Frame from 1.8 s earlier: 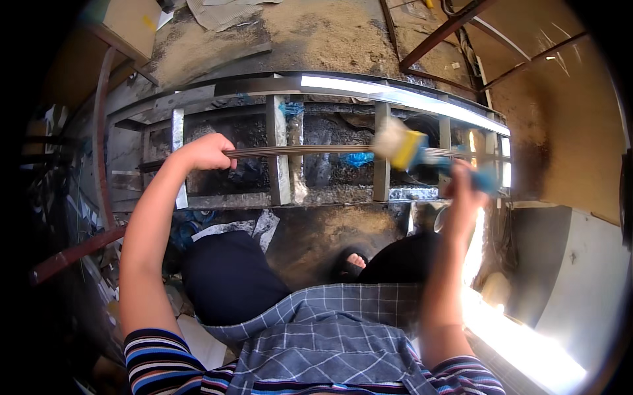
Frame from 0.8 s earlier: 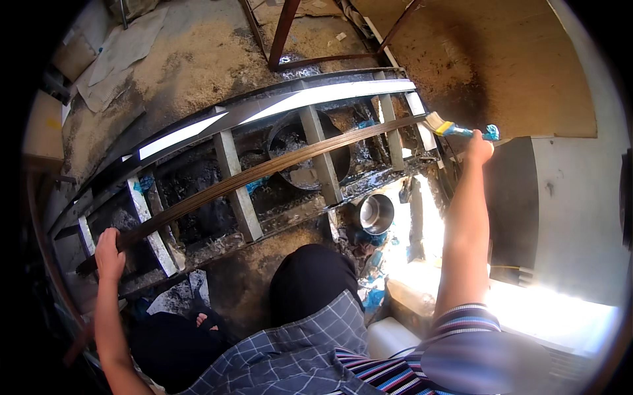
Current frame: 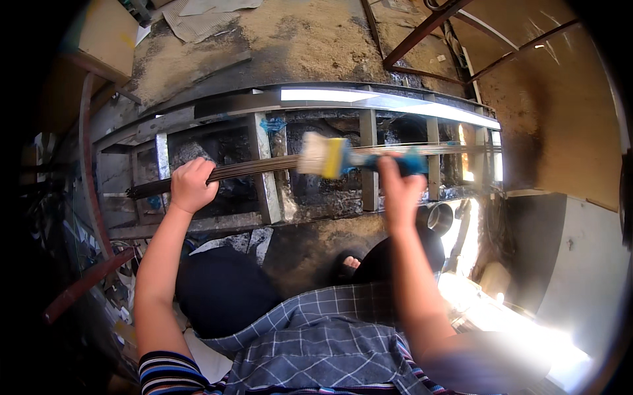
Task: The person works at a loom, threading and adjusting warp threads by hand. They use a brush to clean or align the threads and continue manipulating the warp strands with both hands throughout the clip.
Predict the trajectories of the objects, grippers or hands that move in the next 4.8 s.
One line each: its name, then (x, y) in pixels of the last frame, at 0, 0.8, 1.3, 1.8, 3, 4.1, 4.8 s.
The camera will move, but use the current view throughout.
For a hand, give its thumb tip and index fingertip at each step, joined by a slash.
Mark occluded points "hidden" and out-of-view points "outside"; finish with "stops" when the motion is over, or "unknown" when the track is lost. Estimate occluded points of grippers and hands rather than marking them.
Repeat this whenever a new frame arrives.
paintbrush with blue handle and yellow band: (351, 159) (334, 161) (493, 155) (511, 217) (418, 194) (505, 162) (439, 240)
bundle of long thin dark rods: (292, 162) (326, 154) (350, 151) (347, 143) (307, 153) (358, 148) (375, 149)
left hand: (213, 175)/(211, 171) (212, 170)/(210, 166) (200, 173)/(201, 169) (196, 177)/(193, 172) (221, 177)/(219, 150) (199, 183)/(204, 152) (216, 167)/(212, 163)
right hand: (386, 159)/(385, 156) (364, 157)/(363, 154) (512, 159)/(508, 161) (522, 229)/(516, 230) (453, 211)/(450, 204) (521, 166)/(518, 169) (449, 240)/(437, 253)

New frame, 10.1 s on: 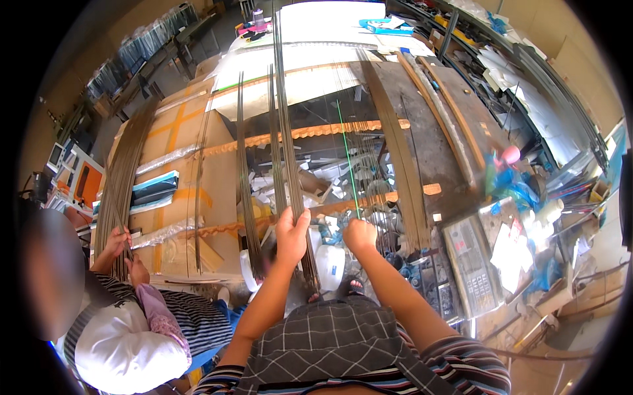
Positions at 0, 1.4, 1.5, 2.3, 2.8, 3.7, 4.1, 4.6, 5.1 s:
bundle of long thin dark rods: (289, 158) (288, 151) (287, 151) (299, 149) (307, 154) (260, 159) (262, 160) (287, 163) (302, 150)
left hand: (307, 212)/(309, 214) (305, 216)/(305, 218) (305, 217)/(305, 219) (317, 218)/(315, 223) (323, 218)/(323, 220) (282, 215)/(284, 218) (283, 222)/(285, 223) (304, 221)/(304, 223) (315, 219)/(314, 221)
right hand: (348, 228)/(352, 230) (360, 217)/(361, 217) (360, 217)/(360, 218) (344, 220)/(348, 226) (332, 245)/(331, 247) (347, 227)/(351, 226) (343, 227)/(349, 228) (315, 239)/(315, 243) (333, 239)/(333, 241)

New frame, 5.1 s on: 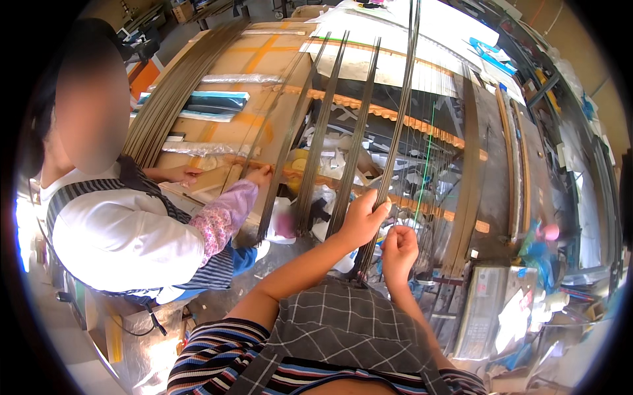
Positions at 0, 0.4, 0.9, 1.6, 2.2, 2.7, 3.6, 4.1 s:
bundle of long thin dark rods: (398, 133) (376, 129) (359, 124) (363, 138) (383, 131) (378, 121) (367, 126) (370, 129)
left hand: (388, 204)/(384, 205) (372, 196)/(371, 198) (359, 189)/(359, 191) (360, 197)/(358, 201) (376, 200)/(377, 200) (374, 189)/(373, 190) (363, 192)/(362, 194) (364, 194)/(363, 198)
right hand: (390, 230)/(390, 232) (398, 232)/(400, 232) (397, 220)/(399, 222) (388, 218)/(392, 222) (377, 227)/(371, 225) (406, 225)/(406, 225) (403, 223)/(402, 225) (397, 224)/(399, 229)

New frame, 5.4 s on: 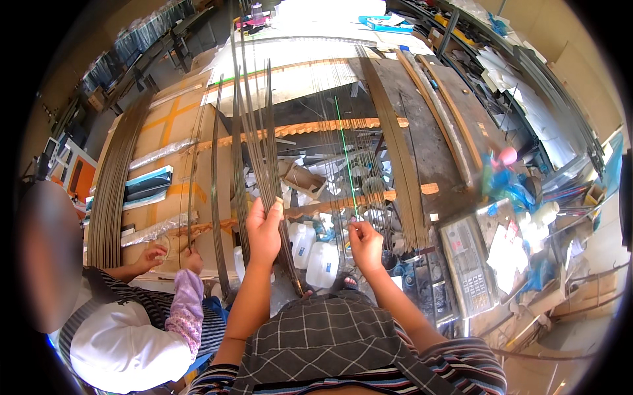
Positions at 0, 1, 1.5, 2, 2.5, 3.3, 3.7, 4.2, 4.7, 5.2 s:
bundle of long thin dark rods: (253, 148) (251, 158) (271, 153) (260, 145) (251, 149) (252, 158) (254, 158) (267, 155) (267, 146) (252, 145)
left hand: (278, 205)/(281, 204) (275, 215)/(277, 213) (295, 215)/(297, 214) (285, 207)/(288, 205) (278, 210)/(280, 208) (280, 216)/(280, 214) (282, 216)/(283, 213) (291, 214)/(294, 213) (290, 210)/(292, 207) (279, 208)/(282, 207)
right hand: (351, 227)/(353, 229) (350, 222)/(355, 225) (307, 240)/(307, 244) (343, 229)/(345, 229) (354, 220)/(356, 220) (352, 220)/(355, 221) (352, 222)/(356, 225) (313, 238)/(312, 237) (332, 234)/(332, 230) (354, 224)/(356, 222)

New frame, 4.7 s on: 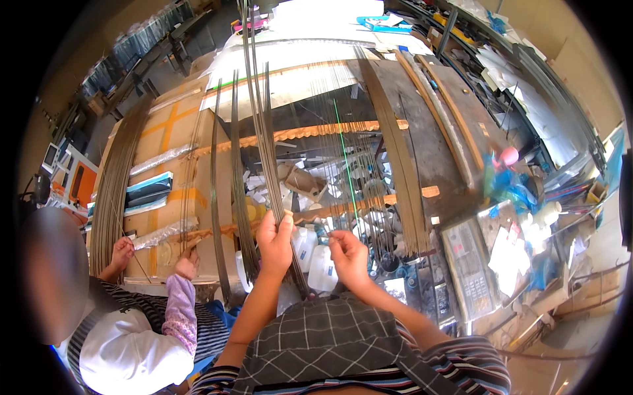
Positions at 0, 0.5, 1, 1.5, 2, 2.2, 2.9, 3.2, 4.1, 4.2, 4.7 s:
bundle of long thin dark rods: (265, 153) (250, 152) (251, 160) (252, 164) (254, 165) (254, 166) (254, 167) (255, 168) (262, 151) (272, 148) (256, 158)
left hand: (289, 217)/(291, 214) (278, 215)/(281, 214) (277, 221)/(279, 220) (277, 224)/(280, 224) (280, 225)/(282, 226) (280, 227)/(282, 226) (281, 228)/(283, 228) (280, 229)/(282, 228) (295, 220)/(298, 218) (304, 215)/(306, 212) (290, 217)/(291, 219)
right hand: (332, 240)/(332, 236) (355, 229)/(356, 227) (352, 226)/(353, 224) (350, 222)/(352, 221) (349, 223)/(353, 225) (349, 224)/(354, 227) (348, 225)/(353, 228) (349, 225)/(355, 228) (325, 244)/(320, 244) (322, 244)/(317, 243) (340, 241)/(336, 238)

